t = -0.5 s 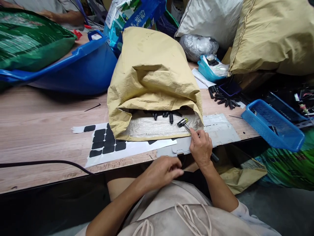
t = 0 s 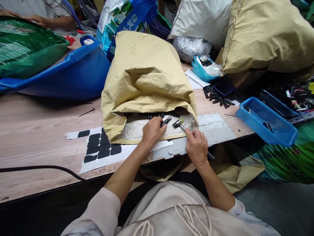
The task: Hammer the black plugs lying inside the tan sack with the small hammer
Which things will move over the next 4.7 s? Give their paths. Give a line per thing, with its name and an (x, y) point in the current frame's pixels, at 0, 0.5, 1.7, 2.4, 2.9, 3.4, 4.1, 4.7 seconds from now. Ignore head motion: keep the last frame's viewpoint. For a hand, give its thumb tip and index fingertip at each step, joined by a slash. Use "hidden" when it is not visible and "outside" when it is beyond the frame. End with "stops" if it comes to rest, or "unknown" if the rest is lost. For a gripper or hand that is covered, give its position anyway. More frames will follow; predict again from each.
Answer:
small hammer: (186, 131) (183, 131) (185, 130) (185, 131) (185, 131) (185, 131) (185, 132) (167, 133)
black plug: (165, 122) (159, 130) (159, 129) (175, 176) hidden hidden hidden hidden
black plug: (151, 118) (151, 118) (151, 118) (151, 118) (151, 118) (154, 123) (158, 130) (156, 131)
left hand: (165, 125)/(163, 124) (158, 132)/(158, 129) (158, 132)/(158, 130) (172, 175)/(174, 173) unknown
right hand: (190, 137)/(185, 129) (187, 135)/(182, 128) (189, 134)/(185, 129) (189, 135)/(185, 129) (189, 136)/(185, 129) (189, 136)/(184, 129) (189, 135)/(185, 129) (174, 138)/(166, 131)

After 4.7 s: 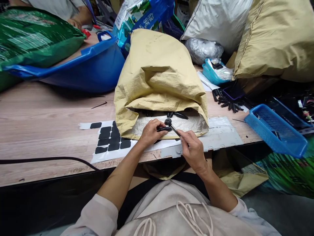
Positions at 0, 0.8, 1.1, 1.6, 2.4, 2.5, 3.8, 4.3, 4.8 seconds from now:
small hammer: (177, 132) (192, 132) (192, 133) (191, 132) (192, 133) (191, 131) stops
black plug: (164, 129) (165, 129) (180, 176) hidden hidden hidden hidden hidden hidden
black plug: (181, 116) (181, 116) (181, 116) (181, 116) (166, 128) (166, 128) (167, 128) (179, 174) hidden
left hand: (166, 131)/(165, 129) (167, 131)/(166, 129) (177, 174)/(179, 172) (179, 160)/(181, 159) (166, 130)/(165, 128) (166, 130)/(164, 128) (166, 130)/(164, 128) (175, 170)/(174, 172) (177, 180)/(180, 175)
right hand: (183, 138)/(176, 130) (197, 135)/(192, 130) (196, 136)/(192, 130) (196, 137)/(192, 130) (196, 136)/(191, 131) (196, 135)/(190, 130) (195, 132)/(191, 128) stops

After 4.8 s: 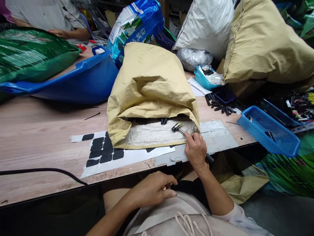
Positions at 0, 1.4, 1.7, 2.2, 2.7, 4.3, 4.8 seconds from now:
small hammer: (185, 135) (170, 140) (167, 140) (180, 136) (185, 134) stops
black plug: (165, 121) (160, 135) (161, 134) (162, 134) (161, 132) hidden hidden
left hand: (173, 189)/(176, 183) (160, 137)/(160, 135) (160, 137)/(160, 135) (160, 137)/(160, 134) (158, 132)/(159, 136) (169, 193)/(172, 188) (151, 118)/(148, 118)
right hand: (189, 138)/(185, 133) (176, 144)/(170, 134) (175, 145)/(167, 137) (186, 140)/(180, 132) (189, 138)/(184, 131) stops

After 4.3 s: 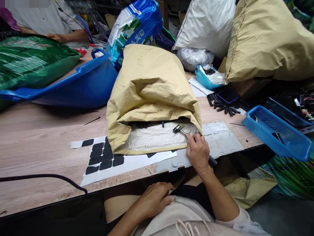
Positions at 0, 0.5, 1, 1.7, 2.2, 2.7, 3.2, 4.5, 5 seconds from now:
small hammer: (186, 136) (186, 136) (186, 136) (186, 136) (187, 136) (175, 144) (175, 145) (186, 135) (186, 136)
black plug: (145, 125) (149, 121) (158, 136) (162, 139) (163, 140) (161, 140) (161, 139) (162, 138) (165, 143)
left hand: (172, 200)/(175, 194) (151, 121)/(148, 120) (159, 138)/(159, 137) (164, 141)/(162, 139) (164, 142)/(163, 139) (165, 141)/(165, 139) (166, 140)/(165, 138) (165, 140)/(162, 138) (169, 146)/(167, 145)
right hand: (190, 140)/(186, 133) (190, 140)/(186, 134) (190, 141)/(186, 134) (190, 140)/(187, 134) (191, 139)/(186, 133) (181, 151)/(172, 141) (182, 150)/(174, 142) (190, 139)/(186, 133) (189, 139)/(186, 133)

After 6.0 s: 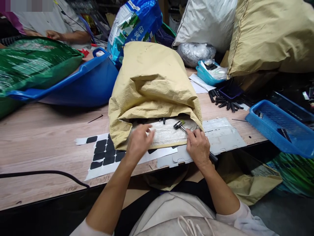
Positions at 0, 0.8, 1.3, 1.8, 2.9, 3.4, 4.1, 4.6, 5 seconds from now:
small hammer: (186, 132) (187, 133) (187, 133) (176, 142) (187, 130) stops
black plug: (141, 121) (160, 135) (163, 136) (162, 136) (163, 133) (179, 194) hidden hidden hidden
black plug: hidden (141, 123) (141, 123) (141, 123) (141, 123) (141, 123) (141, 123) (151, 133) (165, 135)
left hand: (156, 130)/(156, 130) (161, 137)/(161, 135) (165, 137)/(163, 135) (165, 137)/(165, 137) (163, 133)/(164, 135) (181, 197)/(181, 197) (159, 134)/(157, 136) (152, 135)/(149, 137) (165, 138)/(164, 135)
right hand: (190, 136)/(187, 129) (190, 136)/(187, 129) (191, 135)/(188, 130) (179, 146)/(173, 137) (191, 134)/(186, 127) stops

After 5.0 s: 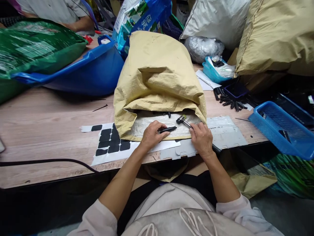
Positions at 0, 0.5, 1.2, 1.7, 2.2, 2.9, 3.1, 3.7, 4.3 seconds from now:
small hammer: (190, 127) (177, 132) (182, 132) (191, 126) (190, 126) (190, 126) (190, 126) (191, 126) (180, 134)
black plug: (168, 129) (167, 130) (168, 130) (168, 127) (185, 181) hidden hidden hidden hidden
black plug: (169, 115) (169, 115) (169, 115) (169, 115) (169, 115) (169, 115) (168, 114) (167, 132) (165, 131)
left hand: (168, 132)/(167, 129) (168, 132)/(166, 131) (167, 132)/(166, 130) (166, 129)/(166, 128) (182, 181)/(182, 180) (177, 132)/(174, 135) (171, 114)/(167, 115) (167, 136)/(166, 132) (168, 134)/(168, 132)
right hand: (192, 128)/(190, 125) (183, 138)/(174, 128) (186, 136)/(181, 128) (193, 128)/(190, 123) (192, 128)/(190, 123) (192, 128)/(190, 123) (192, 128)/(189, 123) (191, 128)/(189, 123) (183, 135)/(178, 129)

